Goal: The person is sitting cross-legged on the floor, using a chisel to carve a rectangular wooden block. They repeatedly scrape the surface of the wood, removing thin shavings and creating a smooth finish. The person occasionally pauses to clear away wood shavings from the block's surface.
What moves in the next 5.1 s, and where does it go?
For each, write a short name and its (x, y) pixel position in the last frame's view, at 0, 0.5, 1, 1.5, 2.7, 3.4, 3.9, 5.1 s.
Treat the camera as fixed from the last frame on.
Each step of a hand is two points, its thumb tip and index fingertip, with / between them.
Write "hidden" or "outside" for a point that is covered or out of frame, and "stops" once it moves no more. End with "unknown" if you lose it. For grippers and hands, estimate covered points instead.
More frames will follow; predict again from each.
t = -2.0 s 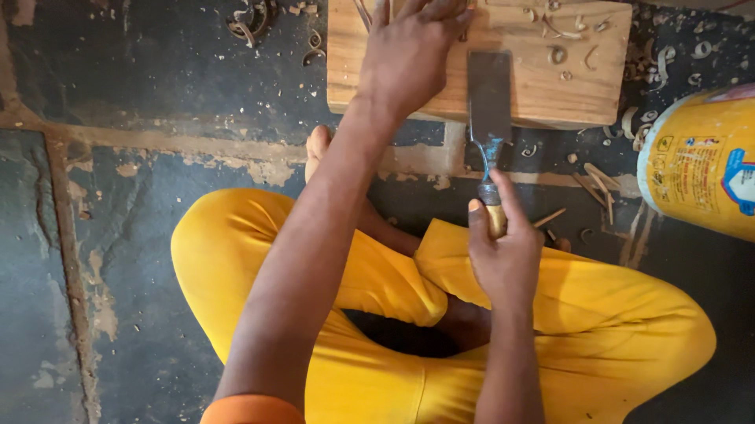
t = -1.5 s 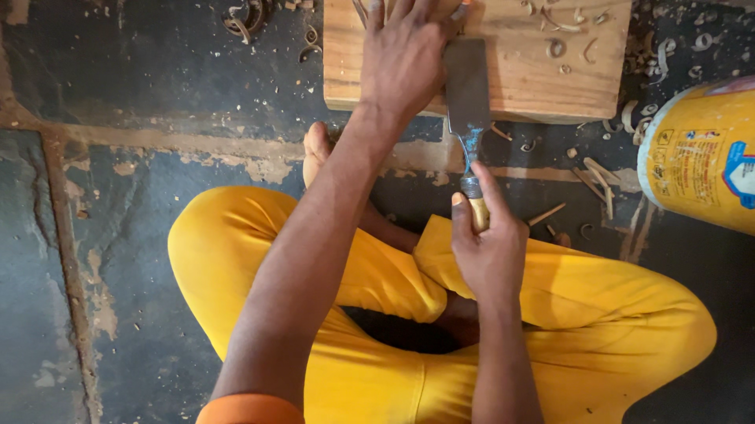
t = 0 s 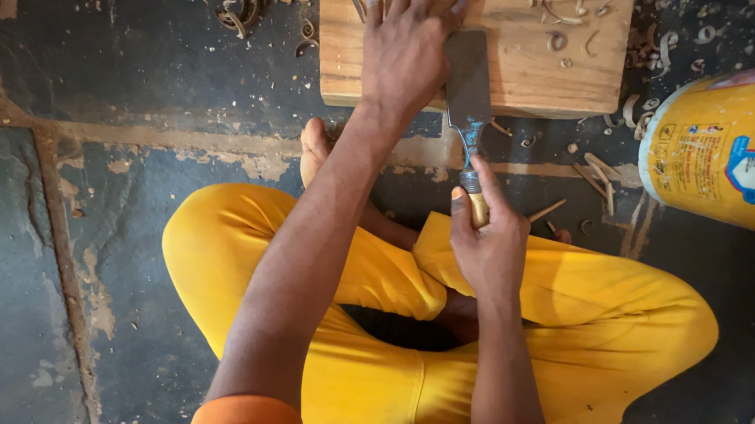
wide chisel with wooden handle: (471, 128) (471, 127) (456, 151) (454, 112) (508, 100) (522, 88) (510, 79) (492, 128)
left hand: (426, 41)/outside (428, 46)/(459, 2) (456, 89)/(466, 52) (464, 88)/(470, 57) (460, 27)/outside (479, 34)/(470, 12) (435, 22)/(424, 19) (447, 35)/(454, 12)
right hand: (459, 192)/(474, 155) (459, 184)/(474, 150) (451, 191)/(460, 151) (432, 175)/(454, 143) (480, 160)/(506, 125) (494, 150)/(520, 116) (484, 153)/(508, 118) (471, 194)/(497, 154)

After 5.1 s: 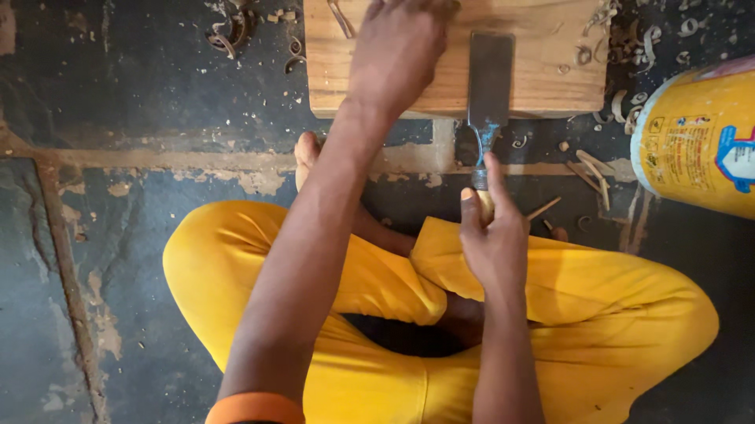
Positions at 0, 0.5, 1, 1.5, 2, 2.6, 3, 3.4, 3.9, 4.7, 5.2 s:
wide chisel with wooden handle: (486, 130) (486, 127) (477, 132) (466, 133) (465, 129) (464, 128) (459, 118) (456, 88) (461, 66) (483, 130) (469, 130)
left hand: (438, 41)/(444, 19) (434, 36)/(445, 25) (428, 33)/(446, 13) (424, 41)/(448, 14) (424, 36)/(448, 16) (428, 54)/(448, 15) (457, 104)/(458, 70) (460, 70)/(461, 32) (448, 95)/(450, 38) (428, 35)/(437, 23) (422, 41)/(442, 23)
right hand: (468, 195)/(492, 154) (465, 192)/(487, 153) (456, 196)/(479, 157) (455, 196)/(472, 161) (454, 195)/(470, 160) (450, 190)/(466, 153) (449, 185)/(462, 144) (444, 159)/(465, 114) (444, 132)/(460, 90) (468, 185)/(490, 154) (458, 194)/(472, 158)

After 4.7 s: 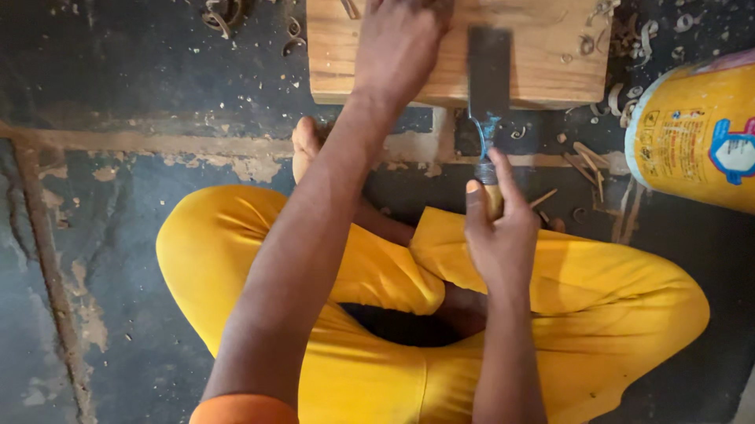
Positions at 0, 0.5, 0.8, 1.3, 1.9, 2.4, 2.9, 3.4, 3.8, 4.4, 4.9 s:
wide chisel with wooden handle: (487, 122) (472, 122) (474, 117) (473, 117) (469, 80) (460, 64) (489, 80) (487, 112) (485, 123) (470, 122) (468, 115)
left hand: (431, 23)/(440, 12) (424, 29)/(445, 11) (429, 35)/(444, 13) (427, 36)/(444, 11) (448, 70)/(462, 24) (464, 48)/(466, 13) (437, 38)/outside (437, 27)/outside (434, 21)/(451, 0) (428, 34)/(452, 10) (428, 41)/(447, 17)
right hand: (471, 178)/(493, 146) (460, 187)/(475, 151) (461, 185)/(477, 147) (462, 184)/(476, 148) (452, 146)/(469, 104) (442, 126)/(457, 87) (467, 147)/(487, 110) (466, 176)/(490, 139) (469, 184)/(486, 149) (458, 187)/(473, 153) (457, 181)/(473, 142)

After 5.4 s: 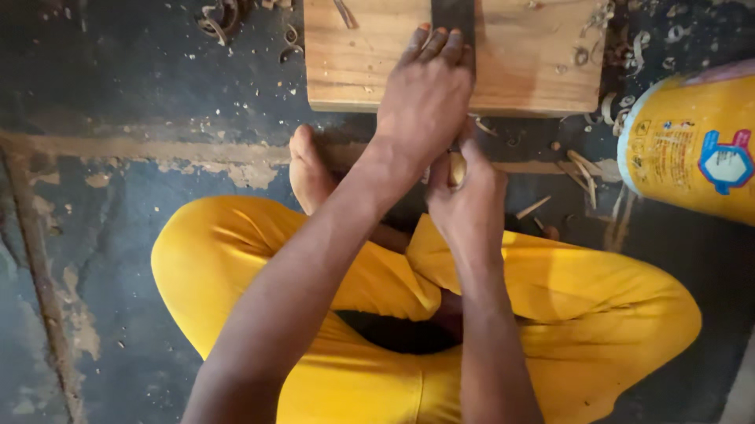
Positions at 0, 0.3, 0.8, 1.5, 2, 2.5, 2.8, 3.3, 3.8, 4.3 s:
wide chisel with wooden handle: (457, 87) (453, 70) (488, 110) (481, 125) (471, 126) (463, 109) (461, 68) (488, 94) (506, 129) (488, 130)
left hand: (455, 79)/(461, 43) (452, 78)/(463, 30) (433, 38)/outside (424, 28)/(439, 17) (419, 32)/(432, 18) (420, 44)/(433, 19) (453, 79)/(455, 31) (416, 37)/(440, 1) (475, 30)/(472, 1) (443, 27)/(439, 18)
right hand: (440, 149)/(456, 107) (439, 137)/(449, 99) (472, 173)/(492, 137) (464, 186)/(487, 146) (458, 191)/(476, 155) (452, 176)/(467, 137) (446, 132)/(453, 85) (471, 162)/(490, 125) (489, 195)/(507, 162) (473, 195)/(491, 160)

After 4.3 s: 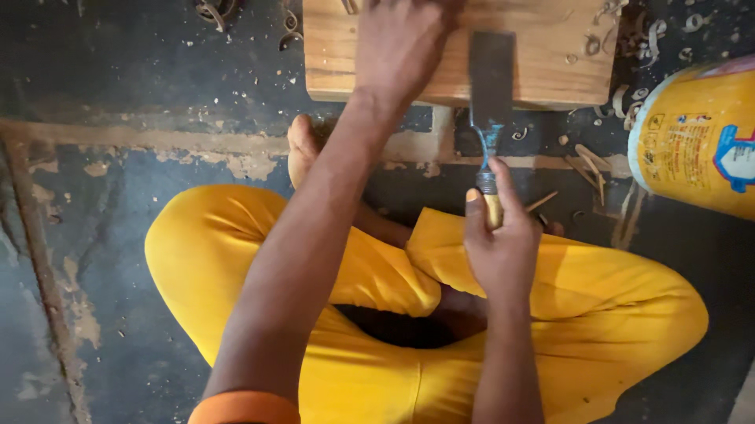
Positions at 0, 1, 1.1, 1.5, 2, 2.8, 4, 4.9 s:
wide chisel with wooden handle: (490, 128) (473, 124) (473, 122) (473, 120) (468, 110) (460, 79) (489, 125) (475, 124)
left hand: (446, 22)/(442, 12) (419, 24)/(433, 13) (424, 23)/(439, 13) (427, 26)/(441, 16) (461, 103)/(460, 54) (459, 56)/(466, 13) (435, 29)/outside (422, 21)/(441, 4)
right hand: (472, 194)/(491, 160) (460, 189)/(478, 153) (459, 189)/(475, 153) (459, 190)/(473, 151) (454, 178)/(470, 141) (441, 150)/(462, 110) (469, 188)/(494, 152) (460, 193)/(478, 157)

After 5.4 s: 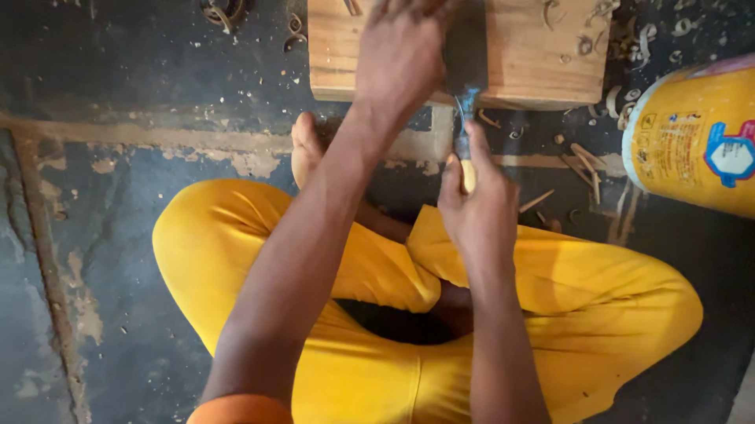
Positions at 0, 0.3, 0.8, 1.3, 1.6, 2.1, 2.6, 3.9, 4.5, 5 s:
wide chisel with wooden handle: (467, 94) (468, 70) (492, 103) (488, 124) (488, 126) (488, 122) (481, 113) (695, 147) (660, 139) (646, 140)
small thin wooden stick: hidden hidden hidden outside outside (439, 2) hidden (533, 153) (543, 177) hidden
thin curved wood strip: (349, 7) (349, 7) (349, 7) outside outside outside outside hidden hidden hidden
left hand: (434, 48)/(454, 1) (464, 92)/(464, 30) (432, 28)/outside outside outside outside outside (540, 125)/(541, 129) (527, 200)/(528, 190) (539, 187)/(550, 167)
right hand: (453, 158)/(470, 116) (451, 139)/(462, 100) (467, 166)/(489, 132) (464, 189)/(485, 153) (462, 187)/(485, 148) (461, 182)/(485, 144) (462, 174)/(479, 141) (659, 197)/(682, 169) (635, 192)/(657, 165) (621, 191)/(642, 163)

